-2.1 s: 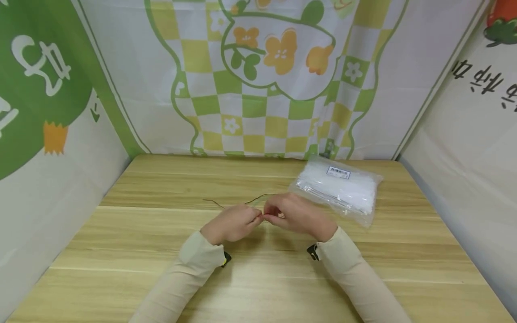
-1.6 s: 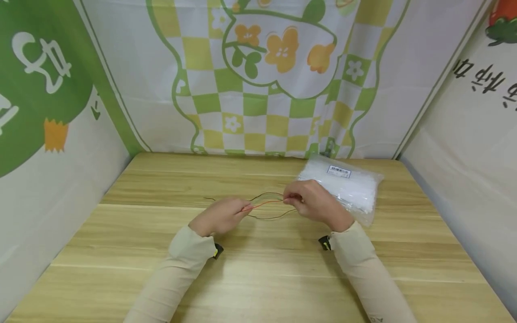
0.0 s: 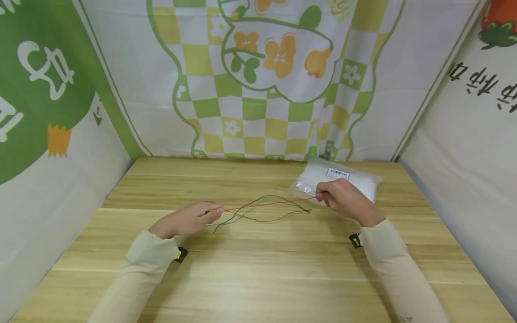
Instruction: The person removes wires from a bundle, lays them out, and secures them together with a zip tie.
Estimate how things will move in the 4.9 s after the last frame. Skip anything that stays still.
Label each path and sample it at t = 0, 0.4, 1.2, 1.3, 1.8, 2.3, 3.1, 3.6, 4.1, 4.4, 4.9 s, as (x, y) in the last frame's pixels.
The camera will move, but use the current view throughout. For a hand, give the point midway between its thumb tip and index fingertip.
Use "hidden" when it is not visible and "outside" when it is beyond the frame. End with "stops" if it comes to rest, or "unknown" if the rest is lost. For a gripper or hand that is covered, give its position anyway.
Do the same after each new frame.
orange-red wire: (270, 204) (267, 205) (264, 206) (263, 206) (263, 210) (264, 218) (268, 220) stops
small bunch of coiled wires: hidden hidden hidden hidden hidden hidden hidden hidden hidden (243, 211) (260, 212)
left hand: (212, 215) (201, 216) (195, 214) (195, 214) (195, 214) (197, 215) (196, 216) (204, 215) (225, 215) (237, 214) (254, 215)
right hand: (311, 196) (316, 196) (315, 200) (313, 201) (302, 204) (296, 206) (297, 203) (292, 203) (284, 206) (279, 209) (272, 212)

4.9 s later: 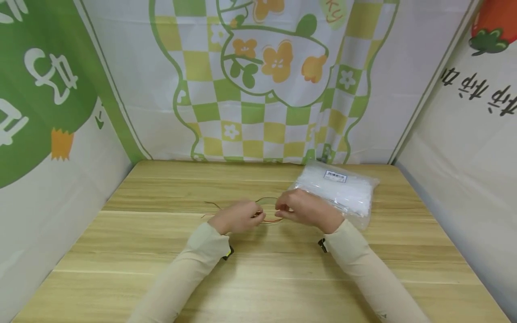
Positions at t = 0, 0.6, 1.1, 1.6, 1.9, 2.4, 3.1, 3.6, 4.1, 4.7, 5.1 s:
left hand: (253, 217) (261, 218) (260, 220) (257, 218) (253, 217) (246, 216) (218, 214) (210, 217) stops
right hand: (270, 214) (265, 214) (265, 215) (269, 212) (268, 215) (285, 204) (296, 202) (302, 198) (304, 199) (300, 203) (296, 205)

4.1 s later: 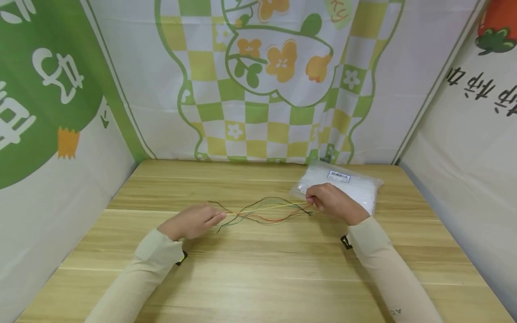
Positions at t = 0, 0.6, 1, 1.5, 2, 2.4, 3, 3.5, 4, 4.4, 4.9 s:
small bunch of coiled wires: hidden hidden hidden hidden hidden hidden (236, 216) (255, 217) (267, 217) (269, 216) (270, 209)
left hand: (213, 219) (212, 217) (212, 217) (216, 217) (208, 219) (215, 219) (233, 220) (251, 221) (263, 220) (265, 220) (268, 214)
right hand: (307, 199) (303, 202) (300, 205) (294, 208) (295, 208) (291, 208) (276, 215) (266, 218) (263, 215) (263, 212) (261, 204)

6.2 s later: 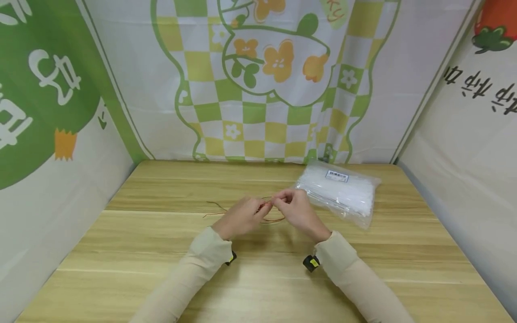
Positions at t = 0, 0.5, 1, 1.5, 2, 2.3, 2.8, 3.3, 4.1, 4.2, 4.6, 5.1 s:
orange wire: (271, 201) (270, 213) (266, 204) (262, 205) (260, 198) (260, 202) (261, 208) stops
left hand: (257, 212) (261, 216) (228, 214) (212, 216) (211, 209) (209, 212) (207, 215) (208, 211) (202, 216) (204, 216) (215, 218) (230, 219)
right hand: (265, 200) (267, 212) (290, 201) (296, 205) (294, 199) (300, 200) (304, 202) (299, 204) (296, 209) (296, 208) (289, 208) (272, 215)

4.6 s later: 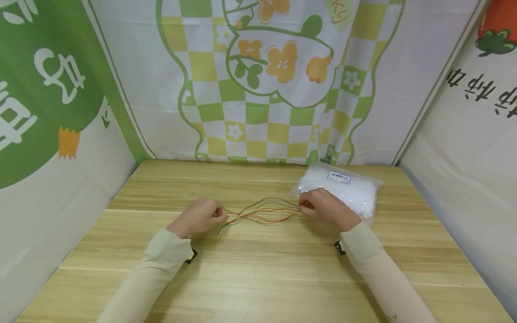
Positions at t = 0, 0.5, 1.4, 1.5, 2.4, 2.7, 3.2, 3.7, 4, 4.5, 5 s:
small bunch of coiled wires: hidden (233, 214) (259, 219) (260, 219) hidden hidden hidden hidden hidden hidden hidden
left hand: (217, 218) (232, 219) (254, 222) (255, 222) (262, 221) (251, 216) (247, 210) (233, 214) (225, 215) (216, 213) (212, 213)
right hand: (291, 209) (274, 216) (254, 215) (254, 214) (262, 216) (277, 208) (278, 208) (296, 203) stops

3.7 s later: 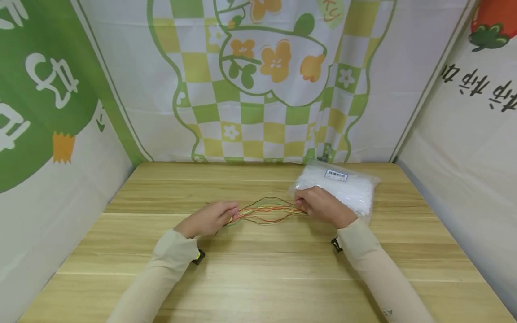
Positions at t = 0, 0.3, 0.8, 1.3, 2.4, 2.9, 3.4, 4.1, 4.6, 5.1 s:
small bunch of coiled wires: hidden hidden hidden hidden hidden hidden (218, 213) (243, 213) (253, 213) (248, 212)
left hand: (230, 214) (222, 215) (213, 214) (209, 214) (210, 217) (209, 216) (214, 216) (243, 218) (251, 217) (244, 217)
right hand: (292, 202) (296, 203) (293, 205) (296, 204) (292, 207) (289, 209) (290, 205) (255, 214) (248, 211) (262, 210)

